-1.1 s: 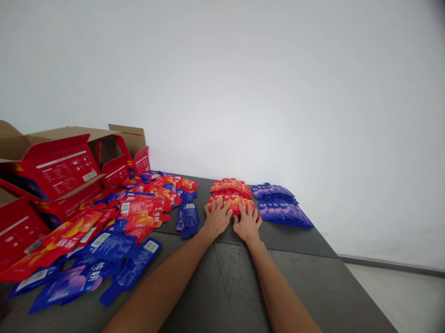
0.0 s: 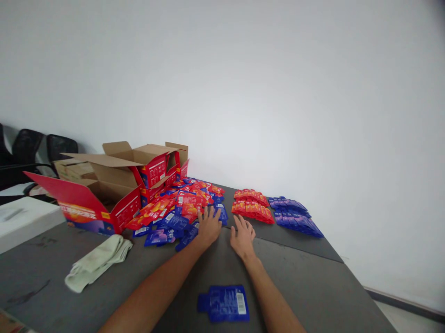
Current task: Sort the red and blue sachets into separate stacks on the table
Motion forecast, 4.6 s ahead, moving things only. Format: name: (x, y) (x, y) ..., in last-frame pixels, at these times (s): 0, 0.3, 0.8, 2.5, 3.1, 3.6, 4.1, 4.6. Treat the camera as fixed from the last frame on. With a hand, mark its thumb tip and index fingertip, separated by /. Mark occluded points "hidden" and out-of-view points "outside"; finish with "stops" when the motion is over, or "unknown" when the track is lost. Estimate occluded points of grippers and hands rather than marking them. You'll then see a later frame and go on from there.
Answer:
blue sachet: (225, 303) (225, 303) (225, 303) (232, 271) (242, 253) (234, 256) (237, 253) (245, 258)
red sachet: hidden hidden (209, 227) (226, 245) (211, 230) stops
left hand: (221, 221)/(220, 210) (205, 222)/(200, 214) (223, 243)/(221, 236) (227, 265)/(231, 267) (228, 243)/(225, 242) (233, 254)/(236, 251) (234, 251)/(232, 256) (232, 257)/(236, 257)
right hand: (235, 229)/(235, 217) (228, 241)/(228, 230) (236, 254)/(234, 243) (234, 274)/(231, 263) (245, 263)/(244, 254) (237, 273)/(232, 249) (246, 256)/(244, 262) (255, 255)/(252, 255)

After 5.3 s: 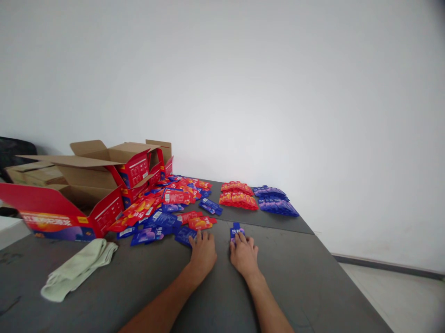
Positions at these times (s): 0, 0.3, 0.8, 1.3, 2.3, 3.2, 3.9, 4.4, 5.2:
blue sachet: (236, 232) (242, 231) (244, 231) (244, 231) (244, 231) (256, 230) (261, 230) stops
blue sachet: (185, 237) (207, 233) (218, 233) (220, 226) (233, 231) (247, 227) (251, 224) (251, 229) (251, 229)
blue sachet: (211, 206) (211, 206) (211, 206) (211, 206) (211, 206) (211, 206) (211, 206) (208, 205) (218, 225)
red sachet: (201, 223) (201, 223) (201, 223) (201, 223) (201, 223) (201, 223) (201, 223) (184, 227) (188, 229)
left hand: (211, 248)/(213, 239) (224, 256)/(231, 248) (226, 246)/(221, 236) (213, 233)/(213, 231) (231, 241)/(230, 231) (249, 243)/(251, 234) (239, 234)/(241, 226) (207, 224)/(207, 223) (208, 237)/(214, 220)
right hand: (233, 243)/(234, 235) (238, 240)/(239, 231) (238, 240)/(237, 233) (226, 239)/(226, 231) (242, 240)/(239, 233) (256, 246)/(250, 233) (247, 236)/(243, 227) (216, 217)/(216, 206) (221, 242)/(218, 232)

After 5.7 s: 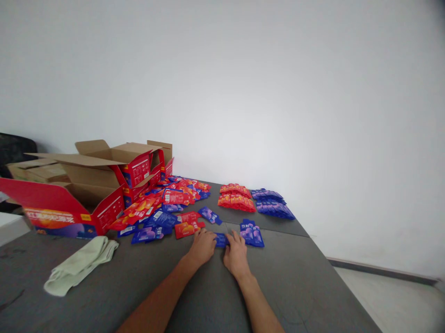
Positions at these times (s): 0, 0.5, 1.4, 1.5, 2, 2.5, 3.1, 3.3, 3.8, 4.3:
blue sachet: (220, 240) (222, 232) (222, 230) (223, 231) (237, 228) (243, 227) stops
blue sachet: (210, 216) (210, 216) (210, 216) (210, 216) (210, 216) (210, 216) (210, 216) (210, 216) (210, 216) (220, 234)
left hand: (215, 241)/(218, 239) (213, 232)/(216, 237) (222, 242)/(218, 235) (222, 244)/(217, 227) (235, 238)/(237, 230) (239, 240)/(242, 235) (238, 241)/(244, 240) (238, 240)/(241, 232) (222, 229)/(220, 221) (214, 234)/(220, 226)
right hand: (230, 248)/(226, 235) (235, 239)/(232, 227) (226, 236)/(227, 234) (228, 236)/(229, 234) (249, 238)/(247, 229) (246, 244)/(251, 232) (249, 246)/(248, 233) (243, 242)/(247, 230) (231, 242)/(229, 231) (231, 243)/(230, 233)

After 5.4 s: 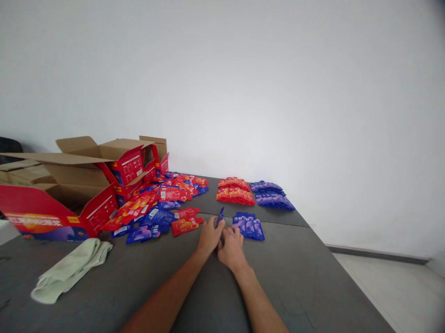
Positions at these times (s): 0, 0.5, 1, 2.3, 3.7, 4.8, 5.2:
blue sachet: (220, 218) (234, 221) stops
blue sachet: (142, 234) (142, 234) (142, 234) (142, 234) (139, 234) (197, 235) (209, 230)
left hand: (221, 221)/(218, 218) (237, 221)/(230, 220) (238, 237)/(238, 223) (232, 237)/(231, 223) (156, 223)/(162, 214) (200, 215)/(200, 225) unknown
right hand: (222, 240)/(220, 228) (242, 237)/(241, 224) (247, 240)/(243, 226) (237, 237)/(235, 223) (175, 239)/(175, 220) (202, 236)/(201, 231) (213, 235)/(215, 241)

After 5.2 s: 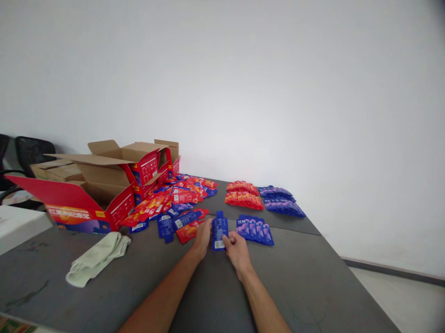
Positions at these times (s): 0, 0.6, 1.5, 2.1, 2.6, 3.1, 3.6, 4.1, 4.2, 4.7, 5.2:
blue sachet: (220, 231) (221, 224) (237, 226) stops
blue sachet: (186, 219) (186, 219) (186, 219) (186, 219) (178, 220) (192, 217) (219, 220) (227, 224) (227, 224) (225, 222) (231, 225)
right hand: (224, 236)/(225, 243) (226, 238)/(227, 226) (243, 239)/(241, 230) (241, 239)/(240, 229) (223, 240)/(220, 230) (225, 241)/(226, 232) (219, 241)/(219, 226) (230, 232)/(234, 224) (229, 231)/(233, 223) (237, 240)/(236, 228) (242, 240)/(239, 227)

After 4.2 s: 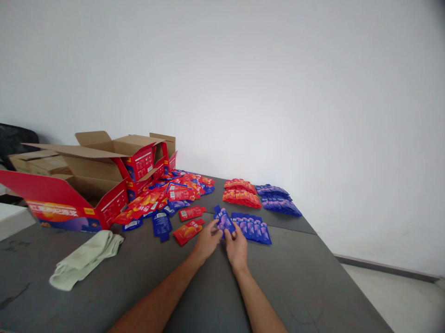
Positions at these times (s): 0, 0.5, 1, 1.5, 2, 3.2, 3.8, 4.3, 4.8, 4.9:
blue sachet: (161, 226) (161, 226) (161, 226) (161, 226) (161, 226) (180, 222) (203, 233) (227, 230) (222, 222) (223, 222)
left hand: (221, 231)/(220, 220) (218, 225)/(219, 216) (224, 230)/(229, 226) (223, 233)/(228, 226) (190, 230)/(193, 223) (178, 225)/(177, 225) (202, 218)/(200, 224) (224, 232)/(220, 222) (215, 227)/(219, 221) (216, 227)/(221, 223)
right hand: (228, 230)/(232, 222) (235, 239)/(234, 227) (240, 238)/(237, 226) (236, 238)/(234, 226) (202, 236)/(199, 227) (182, 232)/(183, 217) (204, 231)/(204, 231) (231, 233)/(231, 230) (237, 237)/(234, 227) (236, 239)/(232, 228)

